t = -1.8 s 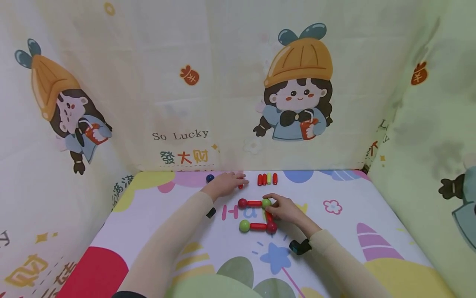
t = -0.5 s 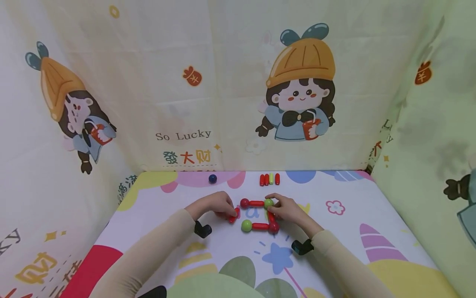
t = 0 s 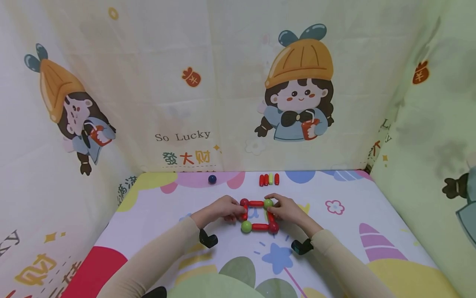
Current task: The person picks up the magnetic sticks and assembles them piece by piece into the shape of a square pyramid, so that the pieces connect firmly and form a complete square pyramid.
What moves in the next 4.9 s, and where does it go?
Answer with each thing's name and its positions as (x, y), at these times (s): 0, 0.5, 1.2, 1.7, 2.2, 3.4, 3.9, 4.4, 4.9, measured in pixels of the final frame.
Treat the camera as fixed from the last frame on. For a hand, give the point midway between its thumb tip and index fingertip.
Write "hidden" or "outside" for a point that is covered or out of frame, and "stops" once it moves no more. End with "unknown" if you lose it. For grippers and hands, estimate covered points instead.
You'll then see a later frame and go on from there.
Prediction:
red magnetic stick: (245, 214) (245, 214) (245, 214) (245, 215) (245, 214) (247, 209) (252, 212) (253, 211) (255, 209)
left hand: (244, 216) (245, 217) (250, 218) (250, 226) (249, 225) (243, 219) (243, 229) (243, 228) (243, 223)
right hand: (266, 207) (266, 207) (266, 207) (266, 207) (266, 207) (272, 215) (271, 222) (266, 219) (267, 220)

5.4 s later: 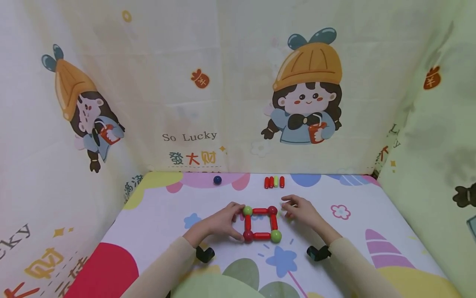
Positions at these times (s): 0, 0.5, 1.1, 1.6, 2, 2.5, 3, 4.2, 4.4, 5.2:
red magnetic stick: (282, 182) (282, 182) (282, 183) (284, 185) (284, 185) (278, 197) stops
right hand: (282, 205) (291, 193) (286, 182) (285, 184) (284, 183) (277, 196) (278, 202) (282, 190) (281, 186) (280, 186)

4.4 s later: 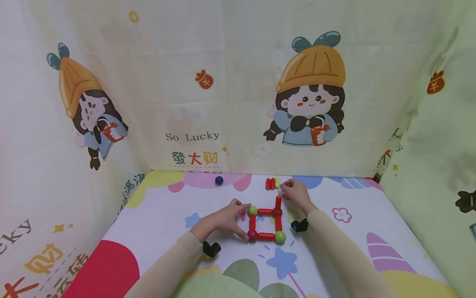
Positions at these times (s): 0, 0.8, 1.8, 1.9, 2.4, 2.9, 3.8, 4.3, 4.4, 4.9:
magnetic square base with red and green balls: (266, 224) (266, 225) (266, 225) (266, 225) (266, 224) (265, 224) (267, 225) (274, 226) (277, 227) (272, 233)
red magnetic stick: (265, 211) (265, 212) (265, 211) (265, 212) (265, 211) (265, 212) (267, 211) (279, 215) (283, 216) (284, 229)
red magnetic stick: (278, 202) (278, 202) (278, 202) (278, 202) (278, 202) (278, 202) (280, 204) (294, 212) (297, 215) (295, 235)
yellow-green magnetic stick: (277, 183) (278, 183) (292, 193) (291, 197) (284, 213) (280, 229) (282, 229) (284, 235) (284, 236) (268, 243)
left hand: (251, 224) (251, 223) (251, 224) (251, 224) (251, 224) (251, 223) (249, 220) (257, 198) (259, 194) (268, 190)
right hand: (283, 188) (281, 188) (294, 199) (293, 201) (285, 219) (282, 235) (281, 213) (292, 222) (295, 226) (293, 244)

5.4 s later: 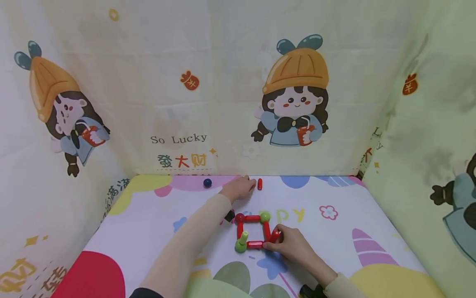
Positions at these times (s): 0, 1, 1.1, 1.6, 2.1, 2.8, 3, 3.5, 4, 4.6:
red magnetic stick: (251, 187) (239, 192) (237, 193) (240, 207) stops
left hand: (255, 190) (239, 197) (238, 197) (241, 211) (239, 215) stops
right hand: (268, 246) (266, 245) (265, 244) (265, 244) (269, 243) (284, 215) (284, 207) (277, 192) (265, 182) (261, 191)

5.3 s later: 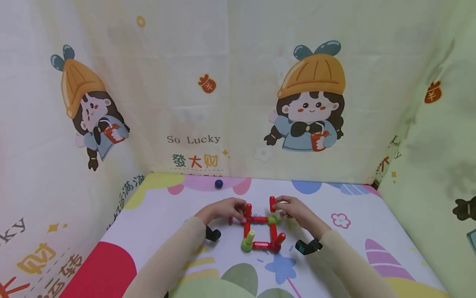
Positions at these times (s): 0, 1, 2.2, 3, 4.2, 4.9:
red magnetic stick: (280, 239) (280, 239) (280, 239) (279, 239) (271, 232) (269, 232)
red magnetic stick: (272, 204) (274, 211) (266, 217) stops
left hand: (248, 219) (249, 215) (255, 221) (249, 241) (253, 237) (239, 213)
right hand: (274, 207) (274, 216) (269, 221) (280, 242) (271, 236) (275, 235)

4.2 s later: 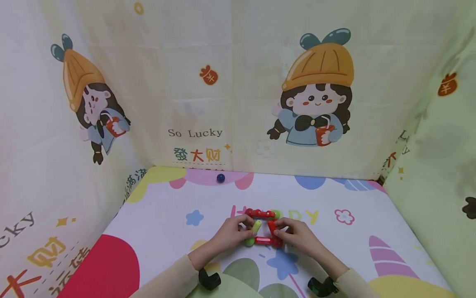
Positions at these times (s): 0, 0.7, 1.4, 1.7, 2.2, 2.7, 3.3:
dark blue magnetic ball: (221, 178) (221, 178) (220, 177) (223, 179) (240, 184) (259, 199) (264, 216)
left hand: (255, 233) (241, 209) (222, 179) (225, 180) (241, 184) (260, 200) (264, 218)
right hand: (274, 233) (277, 232) (280, 246) (281, 246) (281, 246) (281, 246) (279, 242)

